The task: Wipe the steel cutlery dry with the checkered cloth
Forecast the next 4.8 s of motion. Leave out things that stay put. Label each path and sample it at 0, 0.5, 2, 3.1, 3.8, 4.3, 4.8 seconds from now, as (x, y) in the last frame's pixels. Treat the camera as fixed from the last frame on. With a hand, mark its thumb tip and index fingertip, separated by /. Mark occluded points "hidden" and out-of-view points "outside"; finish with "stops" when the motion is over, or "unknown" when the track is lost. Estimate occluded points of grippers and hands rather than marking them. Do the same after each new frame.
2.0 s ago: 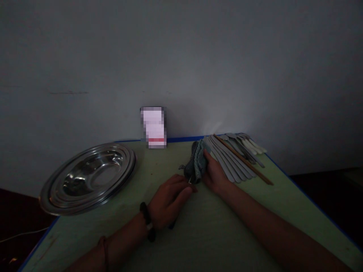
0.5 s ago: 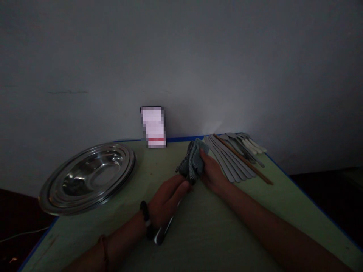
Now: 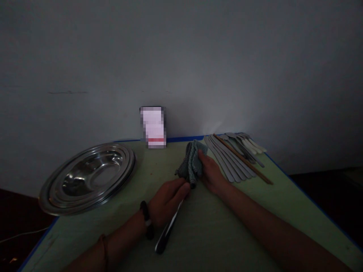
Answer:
grey-green checkered cloth: (192, 161) (201, 162) (193, 162) (190, 159) (197, 157) (205, 159) (200, 160)
steel table knife: (180, 206) (191, 201) (196, 186) (192, 161) (193, 180) (199, 189) (200, 190)
left hand: (190, 184)/(186, 198) (196, 203)/(196, 207) (202, 218)/(201, 202) (185, 184)/(190, 180) (189, 199)/(195, 201) (194, 232)/(197, 234) (203, 235)/(204, 226)
right hand: (198, 149)/(193, 155) (205, 147)/(200, 154) (197, 150)/(190, 155) (190, 158)/(186, 161) (198, 148)/(195, 151) (210, 141)/(205, 153) (202, 144)/(198, 156)

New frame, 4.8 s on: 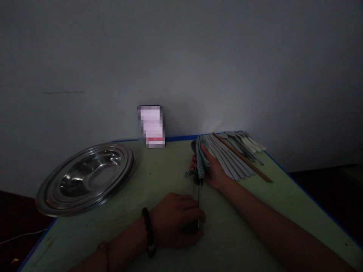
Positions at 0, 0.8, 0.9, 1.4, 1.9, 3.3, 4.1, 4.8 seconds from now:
steel table knife: (199, 189) (195, 189) (198, 192) (199, 188) (194, 186) (199, 186) (197, 165) (192, 180)
left hand: (202, 234)/(204, 225) (190, 223)/(200, 222) (193, 234)/(201, 231) (194, 218)/(201, 213) (187, 211)/(192, 209) (196, 218)/(199, 214) (189, 193)/(194, 190) (186, 214)/(189, 217)

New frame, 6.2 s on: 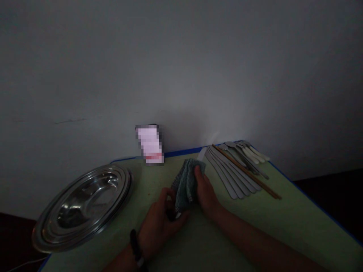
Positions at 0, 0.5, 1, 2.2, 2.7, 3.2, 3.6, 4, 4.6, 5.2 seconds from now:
grey-green checkered cloth: (186, 183) (185, 176) (190, 174) stops
steel table knife: (190, 181) (188, 180) (189, 187) (188, 176) (186, 177) (184, 189) (183, 190) (181, 196) (182, 197) (182, 204)
left hand: (188, 212)/(177, 201) (181, 197)/(175, 190) (184, 213)/(188, 203) (179, 203)/(176, 182) (179, 200)/(179, 183) (182, 205)/(189, 194) (184, 206)/(190, 194) (183, 214)/(191, 202) (186, 216)/(189, 217) (186, 212)/(186, 227)
right hand: (194, 166)/(187, 171) (186, 175)/(184, 174) (196, 165)/(190, 168) (178, 190)/(180, 175) (179, 189)/(179, 175) (180, 184)/(180, 175) (180, 185)/(180, 175) (181, 183)/(182, 174) (184, 178)/(183, 173) (184, 178)/(183, 173)

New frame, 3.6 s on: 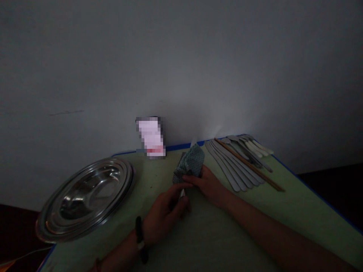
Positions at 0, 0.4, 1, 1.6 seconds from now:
steel table knife: (185, 182) (184, 188) (185, 189) (184, 196)
left hand: (187, 198)/(192, 186) (186, 206)/(193, 194) (189, 208)/(192, 209) (189, 204)/(189, 218)
right hand: (183, 177)/(182, 168) (184, 175)/(184, 167) (186, 171)/(186, 166) (187, 171)/(186, 166)

